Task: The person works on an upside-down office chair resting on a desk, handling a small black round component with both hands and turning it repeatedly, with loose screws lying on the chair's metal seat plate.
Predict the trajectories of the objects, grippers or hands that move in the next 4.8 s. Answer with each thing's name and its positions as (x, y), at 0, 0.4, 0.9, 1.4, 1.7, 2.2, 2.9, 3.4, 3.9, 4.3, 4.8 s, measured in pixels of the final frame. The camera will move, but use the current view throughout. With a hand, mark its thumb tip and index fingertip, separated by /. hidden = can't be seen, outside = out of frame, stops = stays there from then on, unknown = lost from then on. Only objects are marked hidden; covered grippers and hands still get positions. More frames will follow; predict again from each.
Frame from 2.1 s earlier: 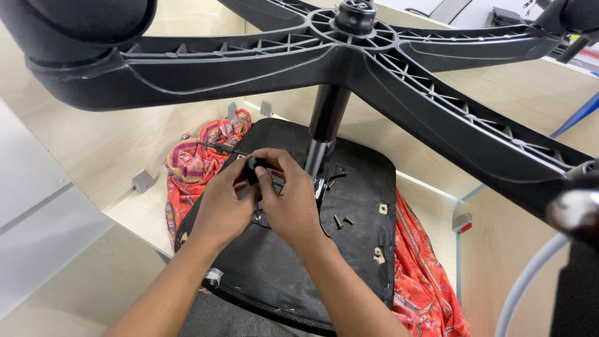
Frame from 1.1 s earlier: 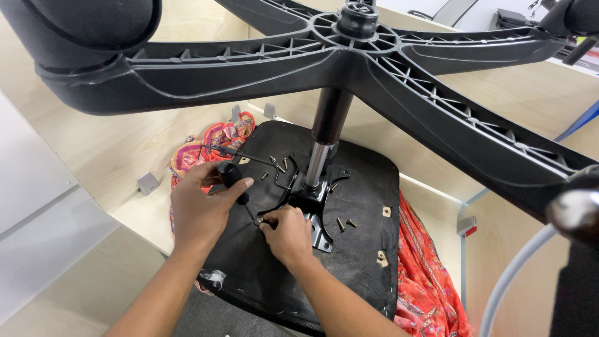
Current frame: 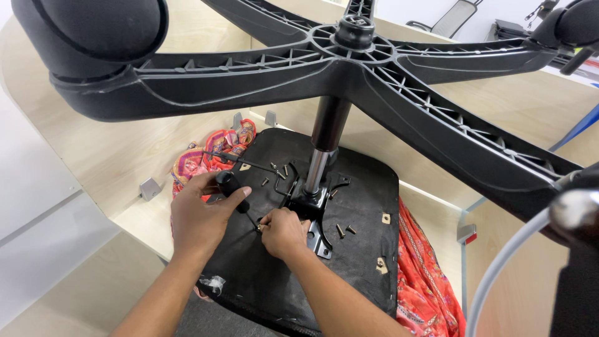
black-handled screwdriver: (236, 196) (236, 197) (234, 195) (233, 196) (232, 197) (231, 195) (234, 195) (251, 195) (256, 194) (258, 192) (268, 196)
metal screw: (260, 227) (261, 227) (263, 222) (261, 225) (262, 225) (257, 222) (284, 213) (330, 218) (335, 228) (338, 228) (342, 227)
left hand: (247, 193)/(227, 180) (245, 193)/(226, 183) (241, 191)/(224, 184) (241, 191)/(224, 182) (240, 192)/(223, 185) (241, 191)/(224, 184) (242, 188)/(225, 180) (258, 188)/(241, 183) (263, 187)/(247, 182) (265, 183)/(245, 180) (274, 191)/(257, 185)
right hand: (262, 227)/(262, 226) (260, 229)/(265, 225) (264, 221)/(268, 218) (260, 225)/(262, 221) (260, 224)/(264, 220) (260, 220)/(262, 220) (288, 209)/(289, 203) (333, 221)/(338, 218) (324, 218)/(330, 215) (371, 149)/(378, 166) (422, 116)/(417, 126)

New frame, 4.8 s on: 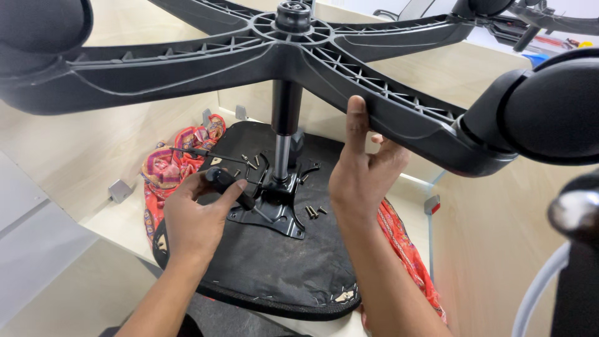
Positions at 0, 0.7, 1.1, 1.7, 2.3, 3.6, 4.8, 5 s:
black-handled screwdriver: (236, 191) (282, 200) (330, 221) (350, 239) (389, 264) (399, 282) (410, 275) (402, 279)
black office chair: (283, 150) (297, 161) (323, 168) (313, 165) stops
left hand: (241, 185)/(225, 182) (292, 199)/(271, 193) (345, 218)/(325, 211) (364, 233)/(346, 220) (395, 273)/(388, 246) (393, 296)/(389, 267) (399, 298)/(394, 260) (401, 298)/(387, 267)
right hand: (355, 100)/(356, 110) (450, 101)/(422, 106) (498, 93)/(449, 102) (373, 217)/(361, 203) (384, 268)/(394, 244) (406, 300)/(409, 275) (422, 283)/(416, 264) (422, 289)/(409, 267)

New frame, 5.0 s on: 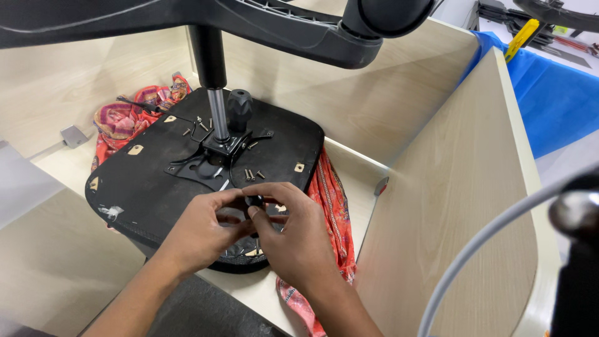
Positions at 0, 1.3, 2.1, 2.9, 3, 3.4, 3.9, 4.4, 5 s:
black-handled screwdriver: (254, 206) (250, 255) (247, 256) (244, 248) (244, 249) (242, 246) (249, 249) stops
left hand: (258, 226)/(261, 203) (237, 275)/(236, 242) (244, 279)/(241, 234) (246, 269)/(237, 220) (240, 268)/(236, 222) (243, 268)/(234, 223) (247, 270)/(244, 228) (244, 270)/(244, 231) (243, 277)/(245, 233)
right hand: (250, 207)/(246, 190) (235, 277)/(251, 241) (242, 274)/(249, 244) (230, 263)/(250, 235) (233, 264)/(250, 236) (227, 260)/(248, 236) (231, 259)/(254, 234) (230, 264)/(254, 240) (238, 265)/(247, 237)

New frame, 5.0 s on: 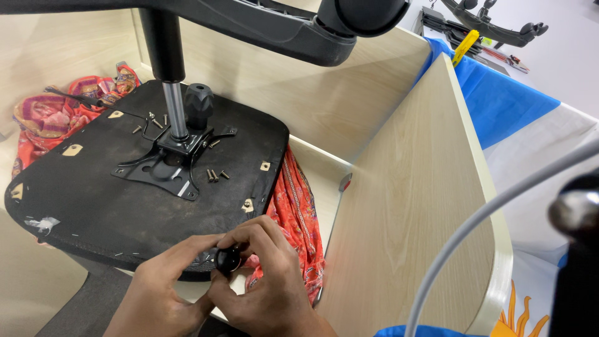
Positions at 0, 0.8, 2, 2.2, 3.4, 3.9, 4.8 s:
right hand: (216, 274)/(226, 243) (203, 283)/(228, 250) (212, 277)/(231, 248) (204, 280)/(233, 248) (204, 272)/(236, 250) (209, 269)/(232, 242) (212, 274)/(230, 248)

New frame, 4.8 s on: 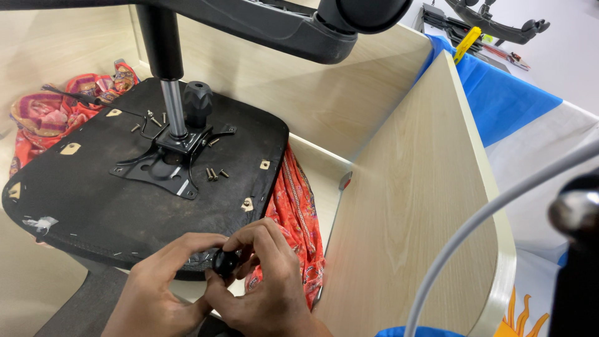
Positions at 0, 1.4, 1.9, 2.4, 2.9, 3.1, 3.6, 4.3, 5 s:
black-handled screwdriver: (226, 261) (228, 255) (222, 251) (225, 251) (221, 245) (224, 248) (227, 248) (223, 248) (225, 258)
left hand: (214, 281)/(218, 241) (218, 283)/(219, 236) (214, 276)/(216, 232) (221, 277)/(222, 229) (218, 269)/(220, 224) (221, 274)/(222, 226) (222, 278)/(222, 224) (218, 270)/(216, 227) (222, 278)/(206, 208)
right hand: (212, 273)/(230, 247) (213, 268)/(235, 238) (212, 270)/(230, 237) (213, 265)/(236, 239) (211, 262)/(230, 230) (209, 262)/(232, 233) (209, 257)/(236, 231) (215, 265)/(231, 232) (219, 275)/(233, 243)

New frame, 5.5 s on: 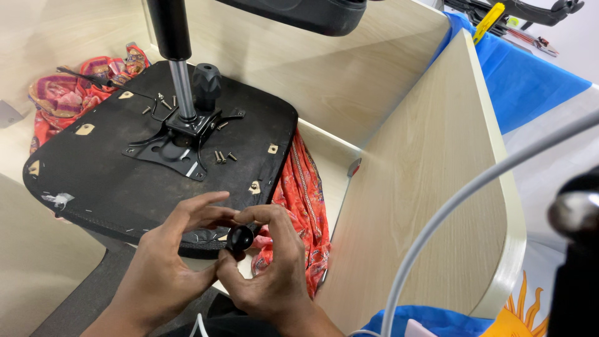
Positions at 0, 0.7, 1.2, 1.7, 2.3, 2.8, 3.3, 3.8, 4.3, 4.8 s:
black-handled screwdriver: (240, 239) (231, 238) (236, 242) (232, 233) (234, 227) (234, 221) (230, 214) (217, 210) (218, 213) (221, 209)
left hand: (231, 256)/(222, 192) (230, 261)/(230, 217) (230, 262)/(231, 221) (230, 252)/(220, 220) (234, 241)/(229, 208) (229, 244)/(238, 201) (227, 232)/(235, 190) (223, 226)/(216, 200) (224, 233)/(230, 184) (220, 227)/(227, 178)
right hand: (228, 254)/(244, 222) (228, 254)/(241, 227) (222, 256)/(245, 229) (228, 251)/(233, 217) (225, 239)/(247, 217) (227, 241)/(246, 211) (229, 223)/(238, 201) (215, 226)/(234, 206) (211, 224)/(224, 199) (212, 224)/(228, 193)

